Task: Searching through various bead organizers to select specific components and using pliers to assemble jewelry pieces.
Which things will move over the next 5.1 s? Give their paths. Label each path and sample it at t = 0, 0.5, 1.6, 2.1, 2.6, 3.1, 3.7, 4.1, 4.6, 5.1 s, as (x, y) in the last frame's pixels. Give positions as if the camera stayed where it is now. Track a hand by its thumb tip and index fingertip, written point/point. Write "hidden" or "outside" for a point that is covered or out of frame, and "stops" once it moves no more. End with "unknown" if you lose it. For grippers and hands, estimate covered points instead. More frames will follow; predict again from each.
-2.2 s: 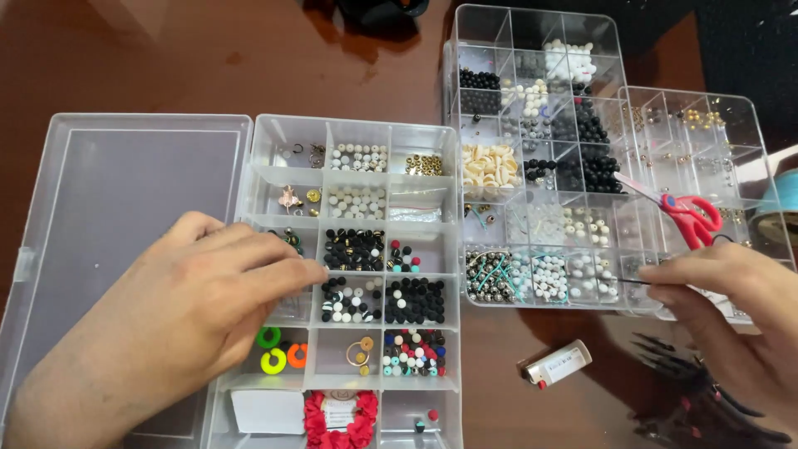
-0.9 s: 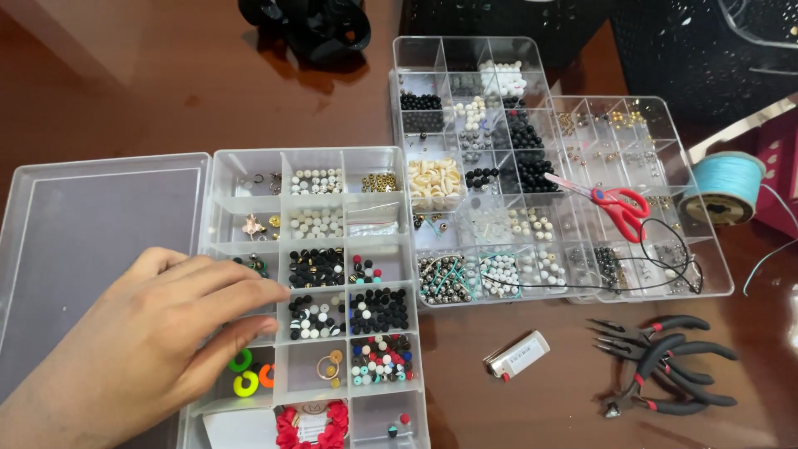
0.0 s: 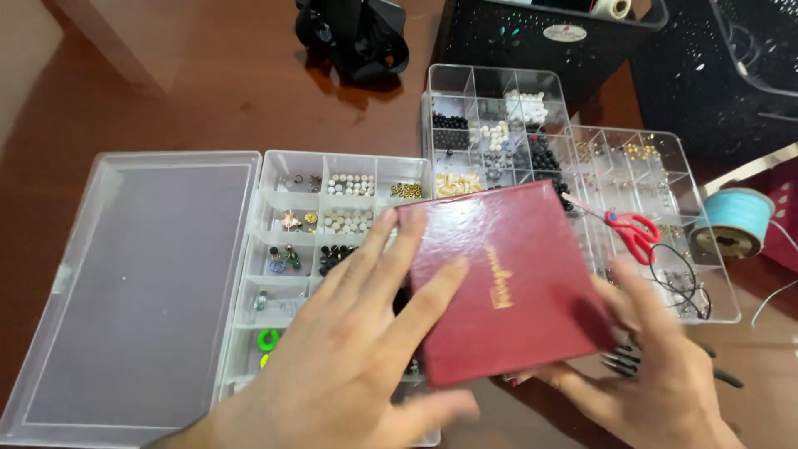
maroon box lid: (505, 282) (401, 200) (276, 231) (260, 230) stops
maroon box base: (514, 327) (485, 309) (484, 323) (479, 329) (475, 341) (475, 343) (468, 340) (456, 343) stops
clear bags of gold findings: hidden (481, 330) (485, 347) (492, 343) (605, 271) (587, 277) (494, 349) (475, 327) hidden hidden
clear bag of silver beads: hidden (439, 308) (448, 320) hidden hidden hidden hidden (423, 386) stops
left hand: (462, 414)/(460, 258) (267, 285)/(292, 210) (233, 212)/(206, 161) (380, 386)/(418, 338) (371, 357)/(411, 340) (366, 350)/(404, 337) (366, 362)/(404, 340) (366, 350)/(399, 343) stops
right hand: (535, 374)/(617, 262) (553, 361)/(559, 312) (563, 366)/(531, 314) (523, 316)/(485, 309) (625, 266)/(609, 228) (633, 258)/(613, 226) (546, 363)/(515, 315) (510, 389)/(465, 340) (492, 351)/(455, 326) (496, 360)/(505, 355)

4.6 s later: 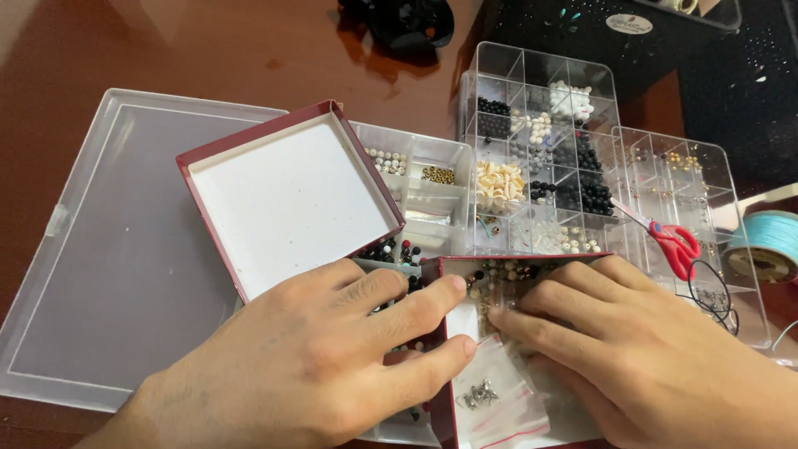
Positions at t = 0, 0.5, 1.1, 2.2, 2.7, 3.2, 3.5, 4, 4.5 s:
clear zip bags of small metal findings: hidden (530, 320) (600, 314) (497, 348) (495, 343) (495, 329) (492, 346) (488, 331) (488, 331)
left hand: (419, 354)/(455, 339) (415, 353)/(452, 340) (406, 344)/(444, 330) (397, 338)/(431, 327) (412, 364)/(429, 335) (423, 386)/(437, 335) (413, 362)/(436, 335) (398, 345)/(436, 324) (384, 321)/(435, 321)
right hand: (536, 360)/(495, 327) (543, 369)/(548, 364) (627, 303)/(630, 256) (610, 348)/(564, 315) (585, 384)/(537, 370) (575, 354)/(545, 343) (552, 418)/(552, 377) (573, 366)/(549, 330) (561, 360)/(514, 326)

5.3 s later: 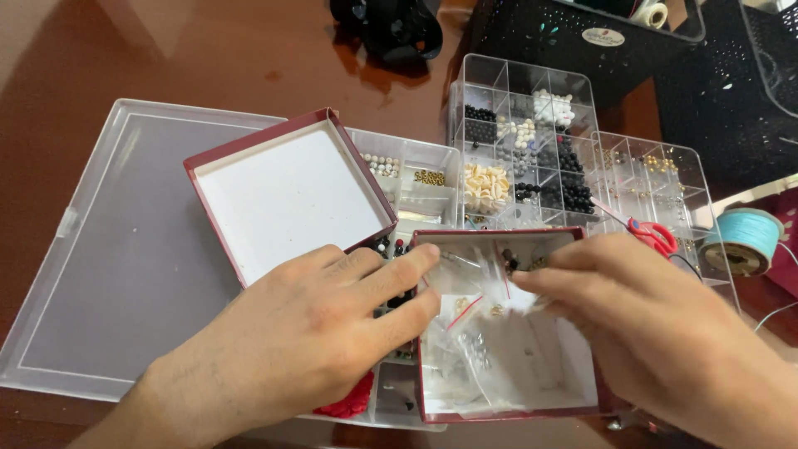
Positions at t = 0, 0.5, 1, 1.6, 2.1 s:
maroon box base: (506, 324) (504, 331) (502, 302) (527, 322) (515, 314)
clear zip bags of small metal findings: (474, 345) (474, 345) (474, 345) (474, 345) (539, 298)
small bag with handwritten label: hidden hidden hidden (542, 330) (472, 330)
tiny bag of gold beads: (534, 299) (572, 249) hidden hidden hidden
left hand: (383, 312)/(425, 302) (378, 299)/(415, 302) (381, 287)/(427, 280) (422, 301)/(435, 298) (394, 289)/(422, 293)
right hand: (569, 309)/(525, 276) (610, 255)/(586, 247) (697, 445)/(696, 441) (584, 446)/(542, 368) (573, 340)/(528, 282)

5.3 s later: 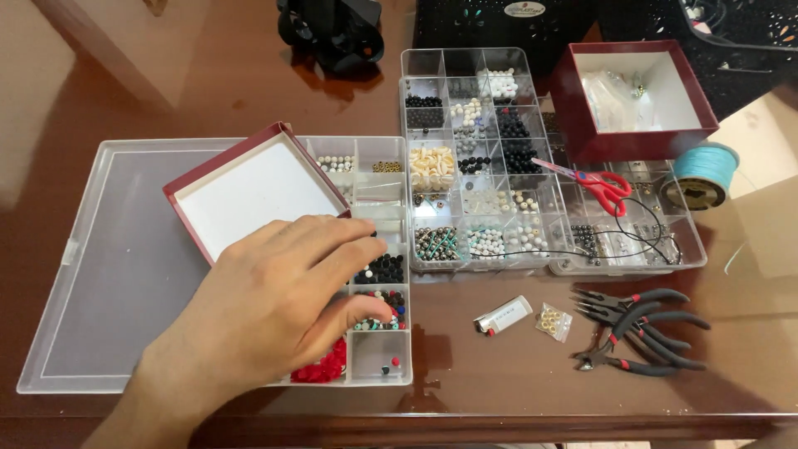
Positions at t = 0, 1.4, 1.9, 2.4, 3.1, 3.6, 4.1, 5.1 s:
flat clear plastic bag: hidden (435, 245) (435, 246) (436, 254) (442, 265) (495, 226) (418, 224) (418, 224)
left hand: (389, 307)/(378, 250) (376, 283)/(383, 253) (370, 264)/(382, 254) (370, 274)/(382, 255) (368, 267)/(387, 228) (374, 268)/(390, 230) (383, 278)/(387, 245) (380, 275)/(406, 236)

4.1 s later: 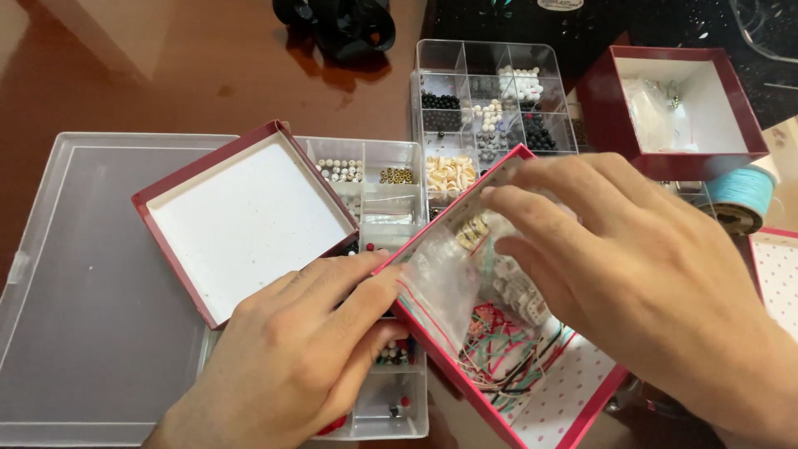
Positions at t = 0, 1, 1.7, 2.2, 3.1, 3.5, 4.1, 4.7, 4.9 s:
small red-striped zip bag of charms: hidden hidden hidden (439, 294) (515, 285) (537, 271) (492, 262) (462, 314) (452, 298)
left hand: (392, 324)/(398, 287) (388, 322)/(423, 280) (391, 324)/(419, 283) (381, 317)/(408, 287) (379, 317)/(402, 280) (364, 299)/(382, 252) (478, 381)/(449, 356) (454, 355)/(450, 354) (460, 354)/(438, 335)
right hand: (509, 235)/(489, 191) (474, 296)/(483, 302) (456, 304)/(473, 295) (447, 320)/(464, 314) (517, 278)/(530, 301) (546, 245)/(573, 280) (509, 253)/(521, 288) (486, 323)/(501, 339) (484, 330)/(483, 329)

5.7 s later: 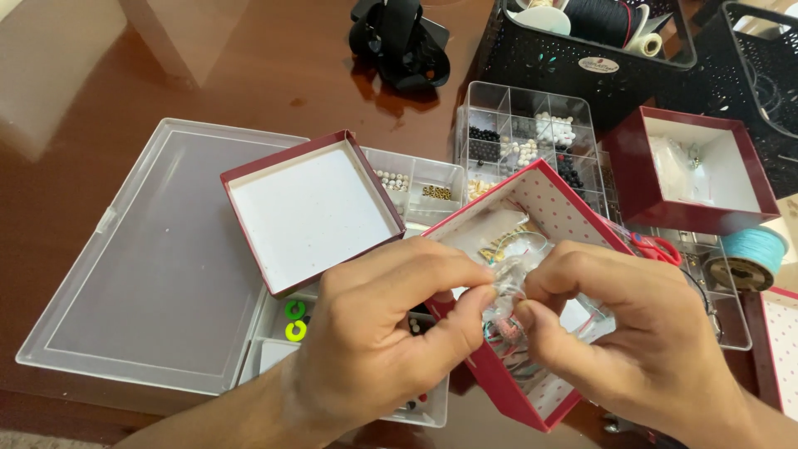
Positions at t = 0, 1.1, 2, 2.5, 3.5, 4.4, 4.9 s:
small red-striped zip bag of charms: (507, 289) (531, 260) (550, 244) (535, 248) (527, 274) (529, 276) (531, 256)
small metal charm: hidden hidden (466, 270) (434, 275) hidden hidden (409, 259)
left hand: (486, 288)/(488, 281) (478, 280)/(484, 266) (449, 269)/(468, 263) (440, 273)/(461, 279) (466, 271)/(497, 272) (491, 285)/(495, 269) (481, 269)/(468, 277)
right hand: (517, 312)/(538, 324) (543, 288)/(532, 234) (560, 256)/(559, 216) (554, 263)/(551, 223) (539, 291)/(534, 261) (536, 296)/(537, 271) (564, 282)/(562, 248)

